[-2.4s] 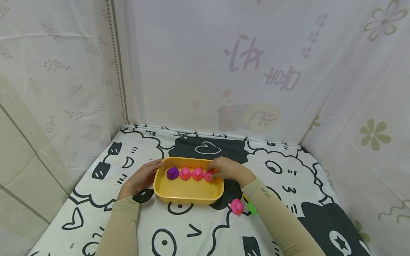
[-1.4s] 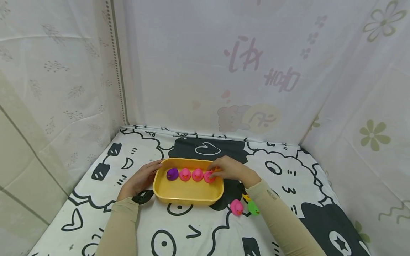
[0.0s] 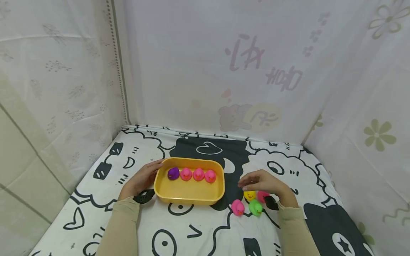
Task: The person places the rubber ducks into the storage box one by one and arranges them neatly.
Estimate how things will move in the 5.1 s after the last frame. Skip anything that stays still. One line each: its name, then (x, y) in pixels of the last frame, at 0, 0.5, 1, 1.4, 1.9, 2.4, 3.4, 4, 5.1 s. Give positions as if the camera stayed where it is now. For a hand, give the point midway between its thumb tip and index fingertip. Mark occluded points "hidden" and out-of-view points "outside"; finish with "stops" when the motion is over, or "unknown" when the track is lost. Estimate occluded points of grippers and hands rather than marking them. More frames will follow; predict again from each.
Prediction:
pink rubber duck: (238, 208) (238, 208) (238, 208) (238, 208) (238, 209) (237, 209) (235, 206) (233, 200) (230, 184)
right hand: (237, 188) (236, 196) (234, 200) (232, 204) (234, 207) (232, 209) (230, 204) (228, 197) (227, 182)

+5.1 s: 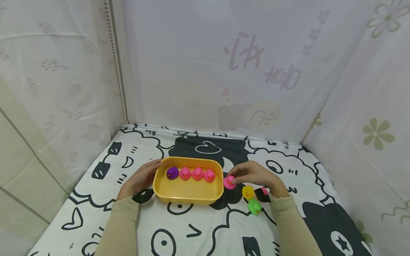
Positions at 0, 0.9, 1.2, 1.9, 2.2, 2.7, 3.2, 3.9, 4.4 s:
pink rubber duck: (229, 183) (198, 180) (183, 184) (172, 189) stops
right hand: (226, 182) (192, 179) (177, 182) (164, 188) (162, 188) (163, 188) (169, 185) (191, 180) (222, 180)

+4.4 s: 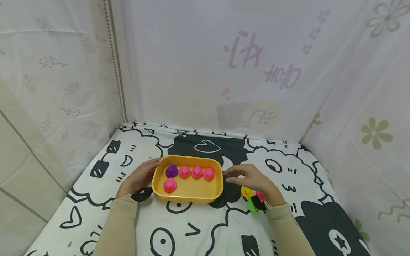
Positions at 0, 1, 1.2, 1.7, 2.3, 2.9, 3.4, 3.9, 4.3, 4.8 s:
yellow rubber duck: (247, 192) (247, 191) (247, 191) (247, 191) (246, 190) (244, 187) (241, 185) (236, 179) (222, 175) (200, 179)
right hand: (221, 179) (244, 190) (243, 191) (242, 190) (242, 189) (240, 187) (237, 184) (232, 178) (219, 174) (195, 177)

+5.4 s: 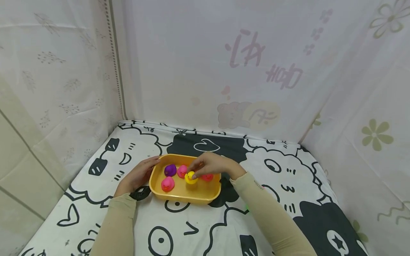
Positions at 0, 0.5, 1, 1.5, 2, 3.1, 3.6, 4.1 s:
yellow rubber duck: (191, 178) (184, 185) stops
right hand: (184, 177) (176, 185) (180, 178) (209, 173) (235, 184) (244, 198) (245, 201) (251, 203)

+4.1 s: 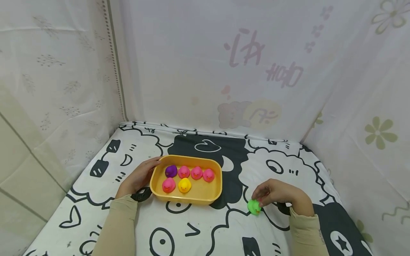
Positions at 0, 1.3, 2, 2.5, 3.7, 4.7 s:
green rubber duck: (254, 207) (253, 204) (239, 184) (225, 175) (197, 186) (196, 185)
right hand: (252, 204) (250, 205) (237, 186) (222, 177) (192, 188) (190, 186)

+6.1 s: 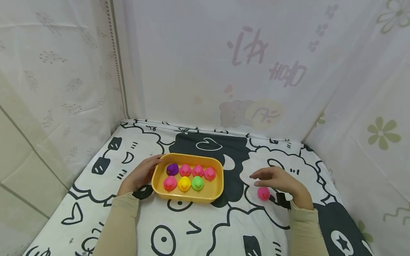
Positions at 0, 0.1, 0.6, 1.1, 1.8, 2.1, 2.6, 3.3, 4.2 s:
pink rubber duck: (263, 193) (263, 193) (263, 193) (263, 193) (261, 191) (261, 190) (248, 182) (220, 177) (210, 187)
right hand: (249, 182) (256, 185) (262, 191) (261, 194) (258, 189) (257, 187) (245, 180) (217, 175) (203, 187)

